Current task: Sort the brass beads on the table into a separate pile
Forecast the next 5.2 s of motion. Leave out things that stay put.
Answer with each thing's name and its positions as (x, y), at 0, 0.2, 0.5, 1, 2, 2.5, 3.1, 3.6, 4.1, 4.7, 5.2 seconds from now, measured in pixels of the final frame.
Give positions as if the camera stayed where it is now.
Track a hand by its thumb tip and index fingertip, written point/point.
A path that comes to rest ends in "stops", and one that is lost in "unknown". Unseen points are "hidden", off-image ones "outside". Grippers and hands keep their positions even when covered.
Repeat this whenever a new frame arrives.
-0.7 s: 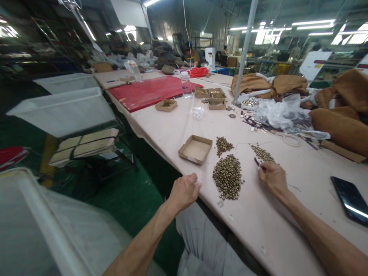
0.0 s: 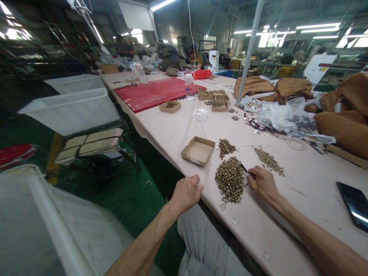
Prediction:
thin dark sorting tool: (246, 170) (245, 171) (244, 169) (246, 169) (245, 169) (245, 167) (246, 164) (246, 164) (254, 161) (241, 164) (242, 164)
right hand: (251, 176)/(248, 176) (249, 175)/(246, 174) (249, 174)/(247, 175) (251, 174)/(249, 174) (250, 174)/(247, 175) (248, 171)/(246, 171) (249, 169)/(247, 169) (249, 168)/(247, 167) (257, 166)/(255, 164) (245, 169)/(243, 169) (245, 169)/(243, 167)

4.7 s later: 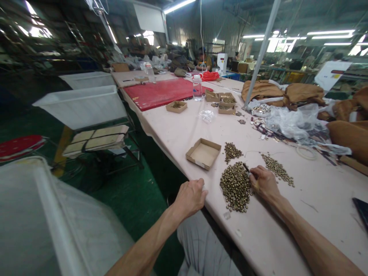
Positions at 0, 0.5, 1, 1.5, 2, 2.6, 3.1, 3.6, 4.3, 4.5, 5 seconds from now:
thin dark sorting tool: (248, 170) (249, 170) (249, 167) (245, 167) (244, 167) (244, 168) (244, 161) (253, 158) (260, 202) (258, 194) (259, 190)
right hand: (253, 175)/(250, 175) (253, 175)/(250, 173) (253, 172)/(249, 170) (252, 173)/(248, 171) (249, 172)/(245, 172) (250, 173)/(246, 171) (248, 166)/(245, 165) (257, 164)/(254, 162) (271, 215)/(265, 209) (268, 205)/(262, 201) (267, 201)/(262, 198)

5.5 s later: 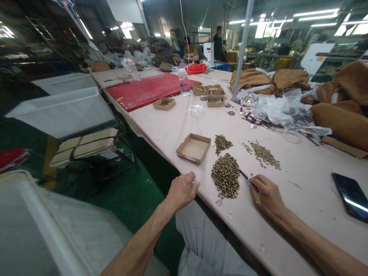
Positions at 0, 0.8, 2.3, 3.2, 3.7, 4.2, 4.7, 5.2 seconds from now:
thin dark sorting tool: (245, 176) (248, 171) (248, 190) (251, 187) (253, 185) (253, 182) (262, 177) (267, 187)
right hand: (253, 185)/(249, 183) (255, 180)/(251, 178) (258, 201)/(253, 198) (261, 198)/(256, 194) (263, 197)/(257, 193) (264, 192)/(259, 188) (274, 188)/(268, 185) (282, 195)/(275, 192)

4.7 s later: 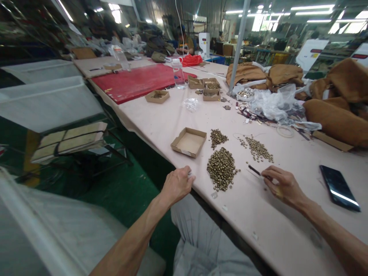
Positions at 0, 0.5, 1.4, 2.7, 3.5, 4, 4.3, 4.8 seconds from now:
thin dark sorting tool: (255, 171) (260, 181) (241, 180) (241, 170) (248, 160) (237, 170) (237, 171) (238, 168)
right hand: (267, 182)/(261, 178) (274, 187)/(268, 185) (252, 187)/(247, 185) (249, 177)/(245, 175) (254, 167)/(251, 165) (245, 176)/(242, 175) stops

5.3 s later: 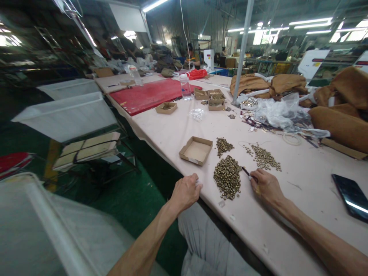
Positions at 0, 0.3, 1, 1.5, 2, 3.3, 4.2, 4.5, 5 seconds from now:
thin dark sorting tool: (247, 172) (252, 166) (243, 201) (249, 194) (249, 189) (248, 185) (253, 176) (245, 182) (246, 175)
right hand: (254, 179)/(251, 178) (257, 173)/(255, 172) (256, 210)/(251, 208) (260, 202)/(255, 200) (259, 198)/(255, 196) (256, 193)/(252, 191) (261, 182)/(259, 181) (254, 190)/(250, 188) (253, 183)/(250, 182)

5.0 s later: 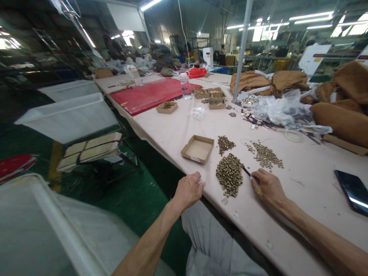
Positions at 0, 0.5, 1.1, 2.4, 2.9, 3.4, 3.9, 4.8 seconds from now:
thin dark sorting tool: (248, 172) (248, 168) (249, 173) (248, 166) (249, 166) (253, 160) (246, 166) (244, 165)
right hand: (255, 180)/(252, 179) (253, 174)/(251, 174) (256, 181)/(253, 180) (254, 171)/(251, 171) (255, 171)/(253, 170) (259, 166)/(257, 167) (251, 171)/(249, 171) (249, 170)/(247, 170)

